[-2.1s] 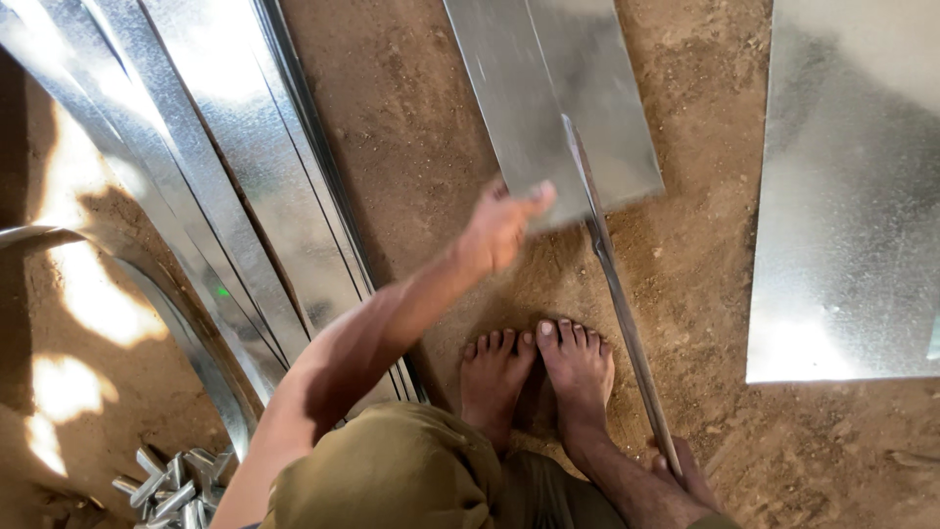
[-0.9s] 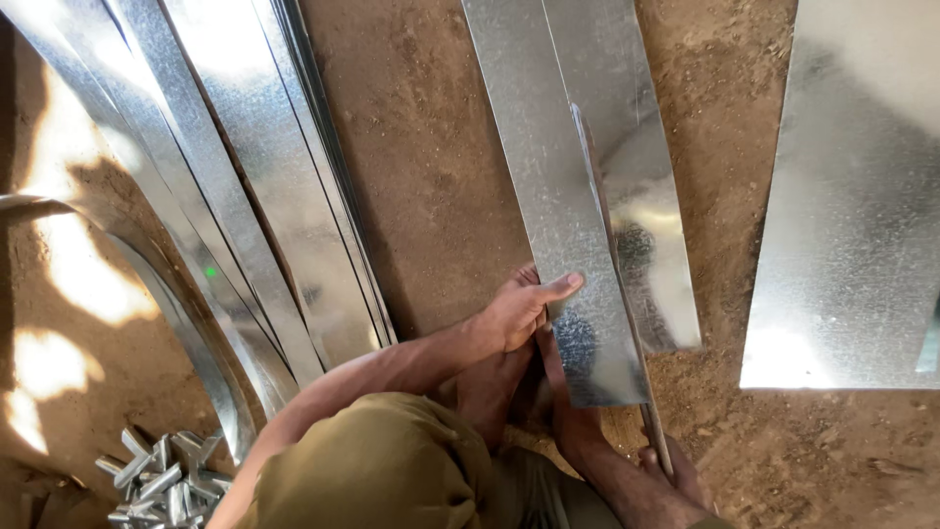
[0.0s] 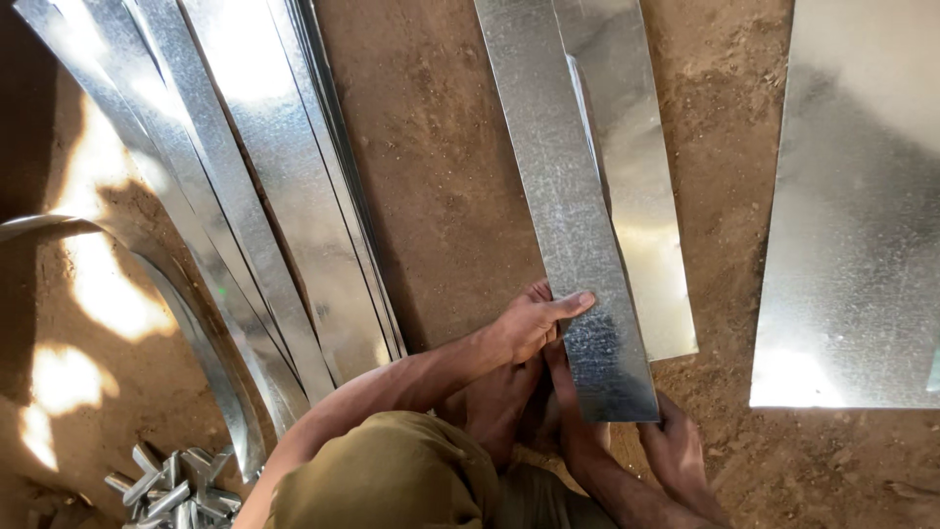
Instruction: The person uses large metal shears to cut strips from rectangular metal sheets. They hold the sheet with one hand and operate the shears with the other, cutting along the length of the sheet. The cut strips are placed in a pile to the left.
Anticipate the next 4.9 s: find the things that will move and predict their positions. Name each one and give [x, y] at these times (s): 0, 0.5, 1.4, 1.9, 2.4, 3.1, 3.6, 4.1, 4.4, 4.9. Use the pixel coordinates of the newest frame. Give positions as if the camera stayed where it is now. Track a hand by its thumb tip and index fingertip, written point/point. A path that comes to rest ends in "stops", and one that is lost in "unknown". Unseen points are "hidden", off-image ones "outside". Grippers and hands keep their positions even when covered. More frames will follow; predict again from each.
large metal shears: [602, 191] [584, 130] [558, 21] [611, 229] [619, 244] [598, 177] [594, 162] [563, 185] [572, 182] [572, 182]
wide metal strip: [562, 191] [552, 186] [504, 286] [518, 250] [570, 296] [560, 303] [553, 318] [340, 211] [269, 202] [174, 222]
long narrow metal sheet: [634, 169] [633, 161] [626, 138] [641, 192] [659, 210] [656, 188] [653, 188] [639, 198] [639, 198] [695, 129]
left hand: [585, 302]/[594, 302] [585, 316]/[595, 311] [567, 273]/[591, 281] [481, 310]/[530, 360] [594, 287]/[600, 268] [596, 304]/[604, 292] [594, 322]/[603, 315] [344, 67]/[354, 72] [288, 108]/[263, 105] [498, 307]/[503, 259]
right hand: [641, 405]/[641, 401] [630, 364]/[643, 350] [618, 259]/[636, 240] [641, 395]/[651, 396] [648, 441]/[655, 414] [651, 383]/[658, 366] [642, 340]/[645, 334] [593, 346]/[613, 333] [561, 336]/[569, 316] [558, 342]/[570, 314]

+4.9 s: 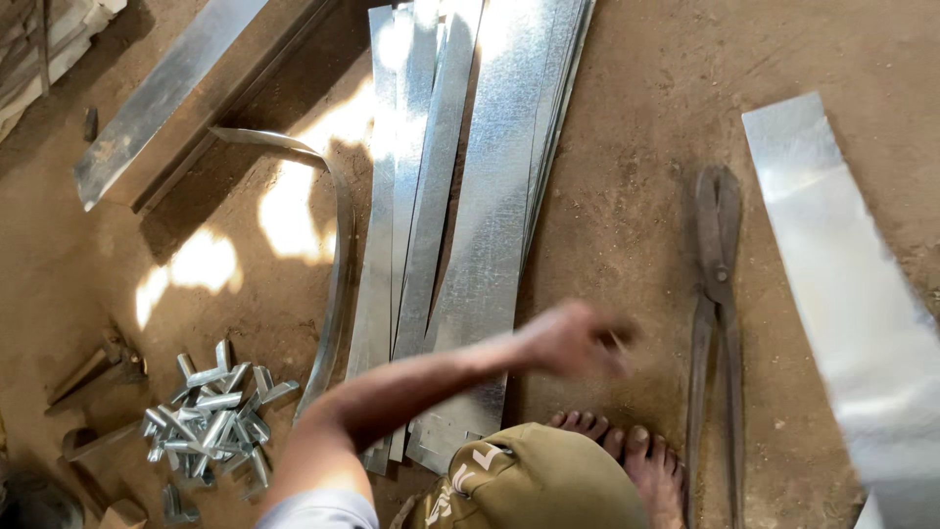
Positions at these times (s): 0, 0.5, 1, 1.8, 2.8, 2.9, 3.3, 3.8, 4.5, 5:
large metal shears: [718, 301] [718, 301] [718, 301] [718, 301] [718, 301] [710, 480] [698, 337] [717, 474] [733, 436] [719, 428]
long narrow metal sheet: [852, 309] [562, 177] [658, 189] stops
large scribed metal sheet: hidden hidden outside outside [809, 230] [805, 256] [887, 241] [844, 281] [842, 315] [840, 300]
left hand: [616, 374]/[631, 338] [532, 287]/[496, 276] [594, 449]/[598, 433] [697, 345]/[698, 357] [632, 365]/[636, 360] [635, 370]/[638, 364] [732, 280]/[732, 275] [707, 307]/[712, 291] [704, 346]/[711, 327] [705, 340]/[706, 326]
right hand: [617, 448]/[637, 427] [736, 325]/[756, 294] outside outside [706, 501]/[734, 497] [701, 501]/[727, 495] [680, 496]/[718, 495] [626, 465]/[631, 446] [639, 467]/[646, 440] [629, 466]/[635, 443]

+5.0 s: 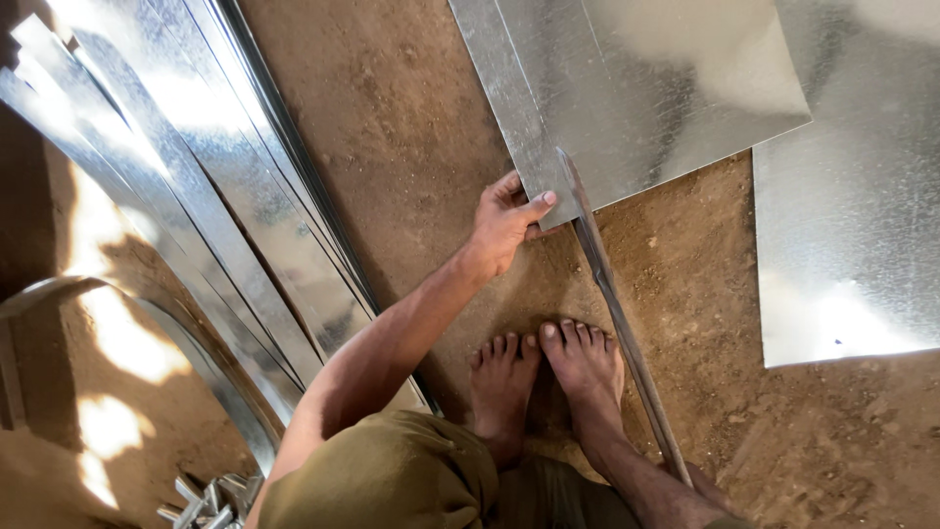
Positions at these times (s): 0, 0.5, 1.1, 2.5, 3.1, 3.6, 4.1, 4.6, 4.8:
large metal shears: [602, 276] [607, 287] [599, 275] [567, 207] [542, 155] [514, 94] [509, 98] [604, 264] [605, 252]
large scribed metal sheet: [632, 81] [650, 103] [668, 138] [650, 135] [656, 127] [651, 97] [656, 126] [689, 199] [672, 183]
thin metal strip: hidden [510, 118] [528, 170] [521, 179] [524, 187] [514, 184] [401, 192] [557, 295] [558, 295]
left hand: [552, 197]/[549, 180] [568, 251]/[566, 232] [596, 335]/[598, 323] [582, 282]/[583, 281] [580, 295]/[584, 296] [574, 298]/[587, 293] [413, 243]/[440, 252] [522, 288]/[557, 303] [565, 249]/[577, 243]
right hand: [560, 350]/[555, 327] [565, 362]/[553, 328] [568, 370]/[569, 348] [649, 389]/[656, 386] [621, 348]/[633, 333] [593, 272]/[598, 251] [584, 268]/[604, 250] [670, 415]/[684, 422] [676, 419]/[685, 422]

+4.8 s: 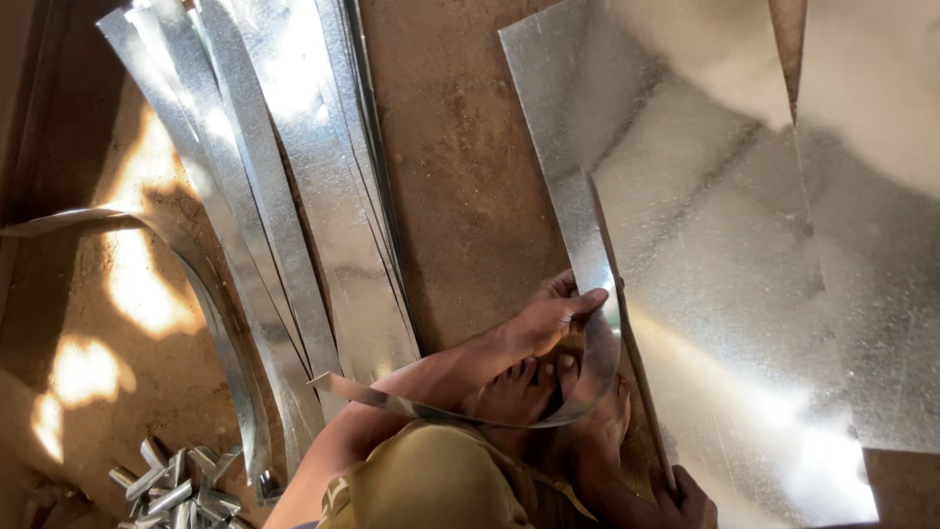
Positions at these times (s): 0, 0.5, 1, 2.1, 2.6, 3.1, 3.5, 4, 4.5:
large metal shears: [623, 301] [609, 270] [598, 237] [564, 230] [564, 230] [564, 230] [564, 230] [565, 253] [631, 360]
large scribed metal sheet: [705, 250] [711, 269] [713, 286] [661, 218] [661, 218] [612, 162] [565, 131] [600, 76] [598, 102]
thin metal strip: [599, 323] [602, 338] [612, 366] [244, 220] [241, 204] stops
left hand: [596, 289]/[606, 286] [606, 329]/[610, 322] [614, 357]/[618, 351] [258, 188]/[245, 189] [425, 293]/[433, 280] [495, 268]/[557, 286] [529, 303]/[537, 283] [548, 171]/[548, 159] [559, 192]/[554, 180]
right hand: [656, 476]/[664, 481] [653, 441]/[653, 432] [648, 402]/[656, 390] [562, 365]/[565, 347] [578, 355]/[589, 344] [699, 223]/[694, 206] [673, 379]/[698, 361] [627, 410]/[650, 401] [567, 384]/[571, 364]

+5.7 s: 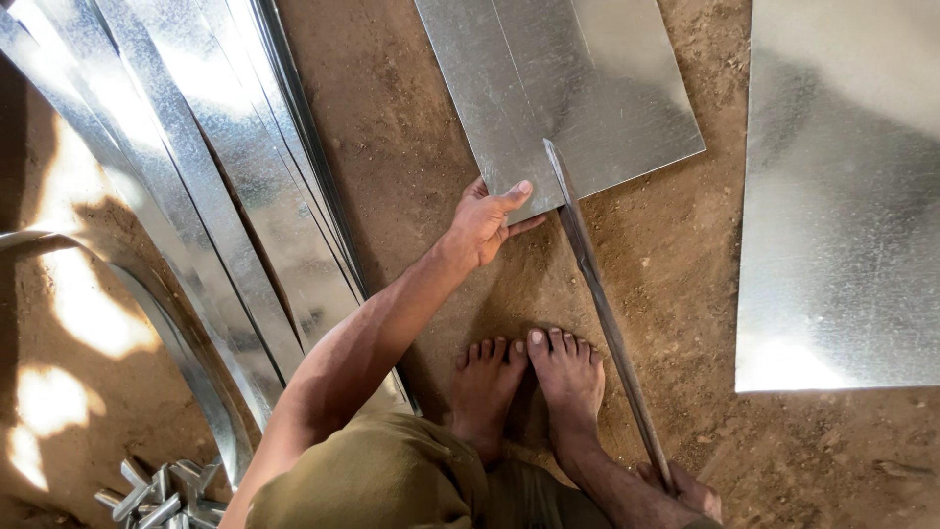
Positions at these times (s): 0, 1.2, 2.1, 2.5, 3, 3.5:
large metal shears: [587, 272] [604, 278] [575, 206] [564, 168] [540, 121] [558, 190]
large scribed metal sheet: [566, 88] [582, 138] [618, 140] [617, 142] [614, 129] [624, 143]
left hand: [526, 187]/[509, 171] [538, 228]/[540, 218] [562, 307]/[548, 315] [558, 303]/[560, 306] [543, 292]/[557, 292] [417, 283]/[480, 303]
right hand: [546, 353]/[546, 333] [655, 458]/[663, 461] [631, 409]/[633, 389] [619, 378]/[624, 354] [606, 335]/[621, 307] [568, 348]/[584, 324]

